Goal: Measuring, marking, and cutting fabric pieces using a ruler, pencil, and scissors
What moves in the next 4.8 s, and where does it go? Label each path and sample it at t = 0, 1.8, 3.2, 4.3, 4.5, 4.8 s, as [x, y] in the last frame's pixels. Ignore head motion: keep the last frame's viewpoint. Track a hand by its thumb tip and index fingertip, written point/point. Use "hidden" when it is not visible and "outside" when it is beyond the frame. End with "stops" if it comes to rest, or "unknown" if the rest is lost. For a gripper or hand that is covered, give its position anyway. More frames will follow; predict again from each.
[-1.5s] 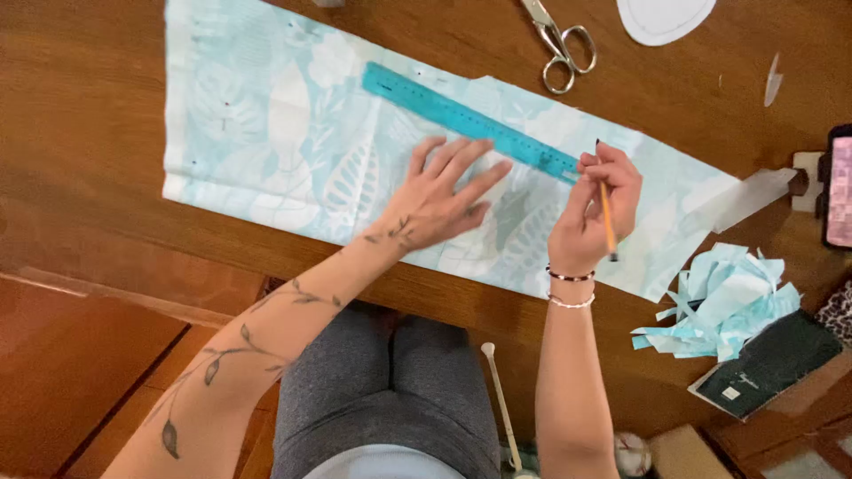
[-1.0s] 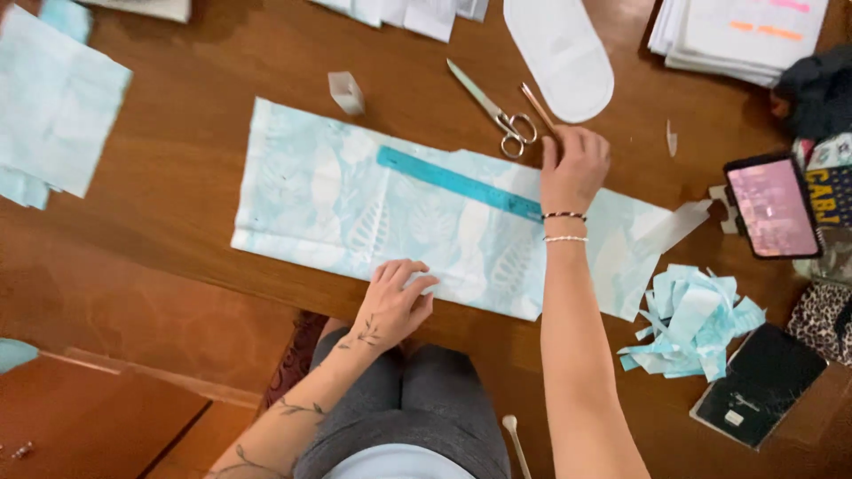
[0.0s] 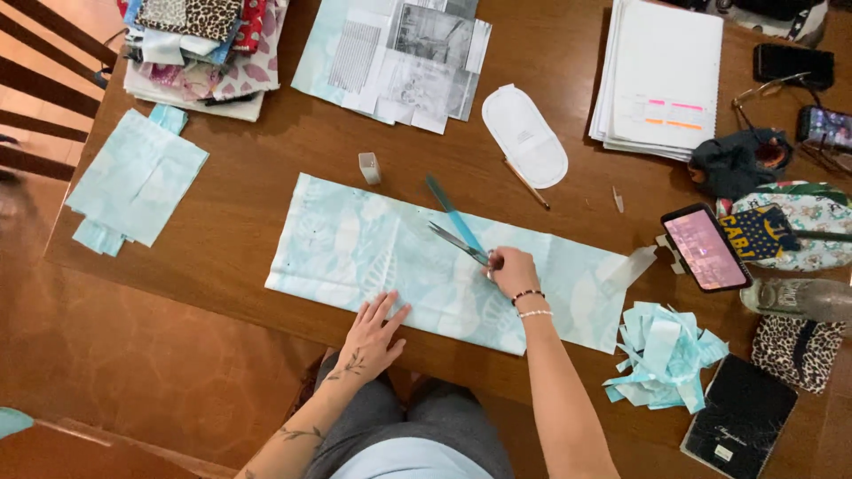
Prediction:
metal scissors: [471, 250] [507, 273] [373, 394] [371, 389] [372, 388] [376, 382]
turquoise plastic ruler: [457, 220] [492, 329] stops
left hand: [401, 342]/[409, 308] [378, 300]/[395, 294] [362, 367]/[369, 353] [334, 364]/[365, 344] [356, 346]/[393, 316] [358, 342]/[400, 314]
right hand: [481, 273]/[491, 268] [502, 287]/[513, 296] [359, 425]/[365, 427] [353, 405]/[361, 423] [350, 407]/[360, 426] [357, 408]/[368, 421]

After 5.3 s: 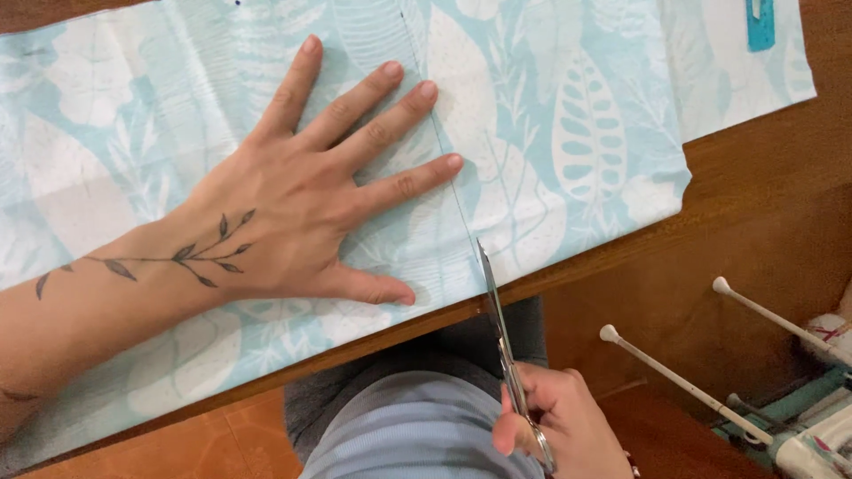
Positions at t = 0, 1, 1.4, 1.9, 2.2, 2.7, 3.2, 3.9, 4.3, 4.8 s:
metal scissors: [506, 353] [503, 327] [507, 326] [508, 304] [506, 305] [506, 297] [500, 282] [490, 245] [488, 237] [485, 231]
left hand: [413, 309]/[463, 161] [406, 317]/[456, 150] [403, 319]/[444, 127] [416, 318]/[414, 95] [420, 305]/[411, 93] [419, 310]/[413, 97] [422, 308]/[412, 95] [421, 313]/[404, 85] stops
right hand: [485, 424]/[526, 427] [499, 400]/[509, 401] [473, 393]/[528, 407] [488, 368]/[516, 387] [476, 363]/[532, 394] [482, 352]/[522, 389] [465, 335]/[512, 379] [462, 302]/[509, 357] [454, 294]/[500, 352] [456, 284]/[509, 343]

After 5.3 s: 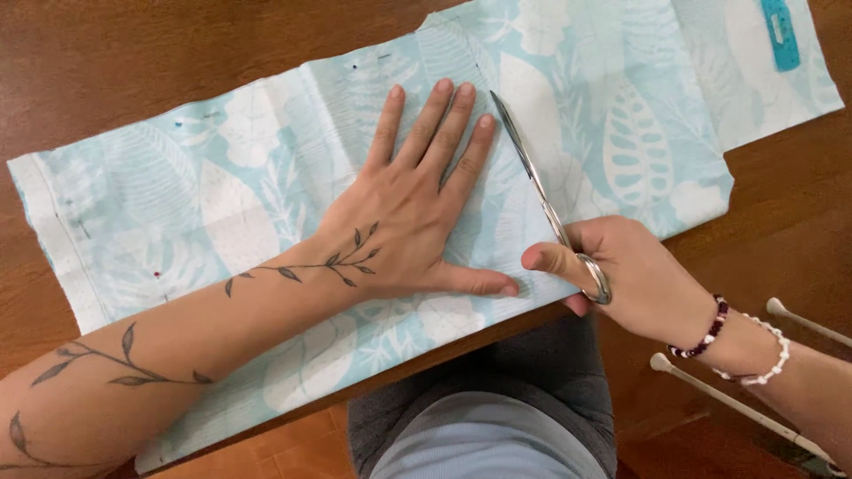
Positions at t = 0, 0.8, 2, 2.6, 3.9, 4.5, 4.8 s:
metal scissors: [549, 208] [605, 347] [588, 312] [584, 312] [595, 286] [593, 275] [597, 277]
pinned light blue leaf-print fabric: [300, 229] [300, 229] [355, 288] stops
left hand: [513, 299]/[490, 116] [549, 217]/[552, 141] [579, 218]/[629, 188] [576, 214]/[636, 183] [594, 187]/[657, 147] [592, 191]/[653, 153] [598, 193]/[665, 151]
right hand: [523, 255]/[575, 289] [577, 394]/[614, 425] [563, 364]/[589, 381] [554, 360]/[570, 380] [561, 335]/[597, 355] [555, 316]/[558, 344] [564, 326]/[614, 343]

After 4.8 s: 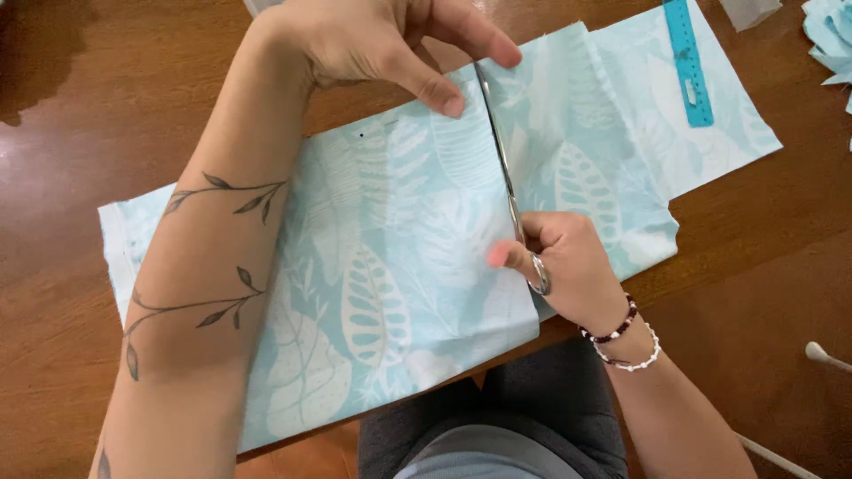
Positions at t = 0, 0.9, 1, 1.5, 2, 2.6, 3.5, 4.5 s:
metal scissors: [513, 202] [547, 157] [543, 145] [505, 120] [517, 111] [518, 114] [523, 115] [500, 117]
pinned light blue leaf-print fabric: [328, 269] [313, 290] [307, 294] [287, 298] [283, 300] [284, 302] [290, 303] [295, 302]
left hand: [458, 113]/[510, 62] [439, 138]/[433, 83] [432, 146]/[417, 56] [388, 178]/[356, 38] [388, 178]/[393, 66] [385, 176]/[395, 64] [389, 174]/[387, 119] [392, 173]/[386, 122]
right hand: [489, 253]/[549, 262] [573, 234]/[596, 210] [578, 226]/[614, 174] [585, 171]/[587, 74] [609, 158]/[599, 67] [599, 165]/[595, 69] [596, 176]/[600, 77] [559, 169]/[574, 81]

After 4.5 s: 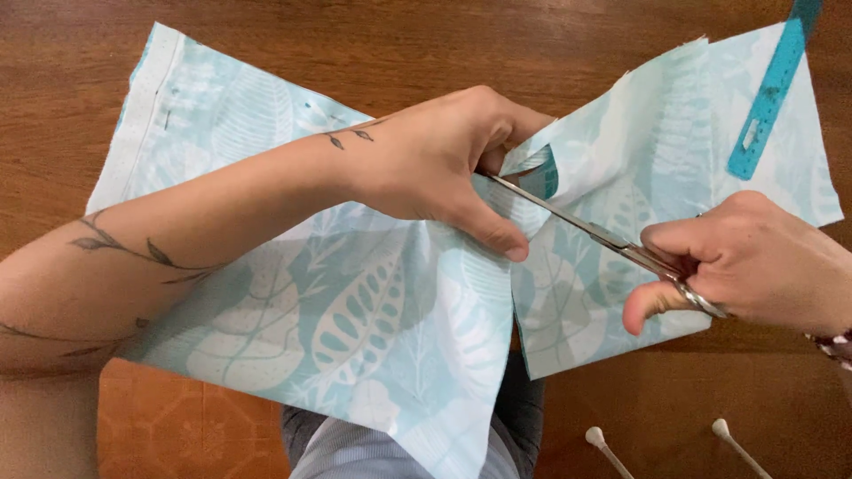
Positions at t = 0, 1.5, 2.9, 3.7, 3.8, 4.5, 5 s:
metal scissors: [615, 242] [591, 180] outside outside outside outside outside
pinned light blue leaf-print fabric: [313, 255] [324, 274] stops
light blue leaf-print fabric offcut: [666, 193] [666, 193] [666, 193] [667, 190] [650, 191] outside [790, 198]
left hand: [524, 257]/[556, 207] [548, 98]/[539, 97] [643, 235]/[618, 199] [686, 150]/[681, 52] [680, 169]/[675, 77] outside unknown
right hand: [630, 329]/[709, 273] [673, 204]/[566, 282] [659, 232]/[712, 259] outside outside outside outside

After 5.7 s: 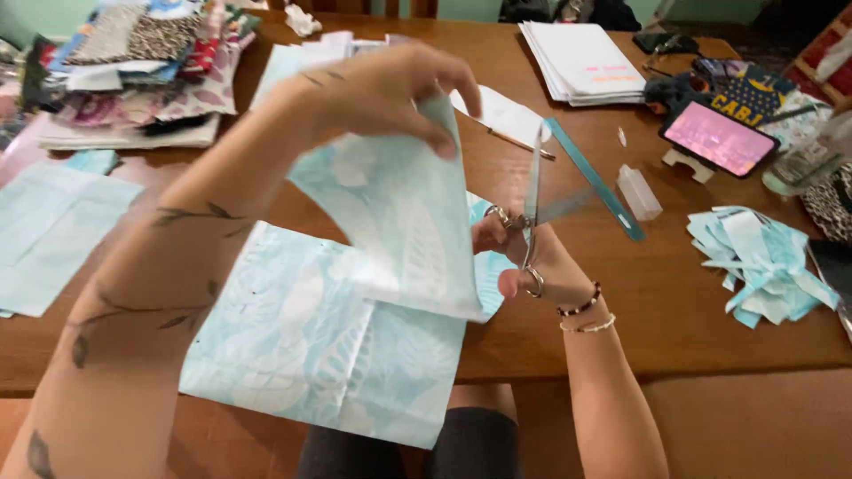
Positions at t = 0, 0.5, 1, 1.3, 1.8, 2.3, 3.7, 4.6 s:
metal scissors: [530, 224] [548, 257] [538, 264] [532, 250] [550, 255] [570, 251] [543, 198] [518, 222]
light blue leaf-print fabric offcut: [406, 220] [436, 297] [456, 268] [454, 267] [456, 274] [442, 271] [457, 277] [451, 268]
left hand: [448, 156]/[475, 126] [500, 254]/[538, 206] [428, 391]/[469, 340] [429, 396]/[458, 340] [426, 316]/[415, 233] [385, 302]/[402, 272] [420, 408]/[456, 330] [430, 318]/[409, 261]
right hand: [503, 286]/[501, 246] [486, 290]/[517, 279] [498, 278]/[528, 276] [499, 270]/[537, 272] [496, 274]/[529, 272] [508, 263]/[535, 269] [504, 215]/[524, 217] [491, 228]/[512, 227]

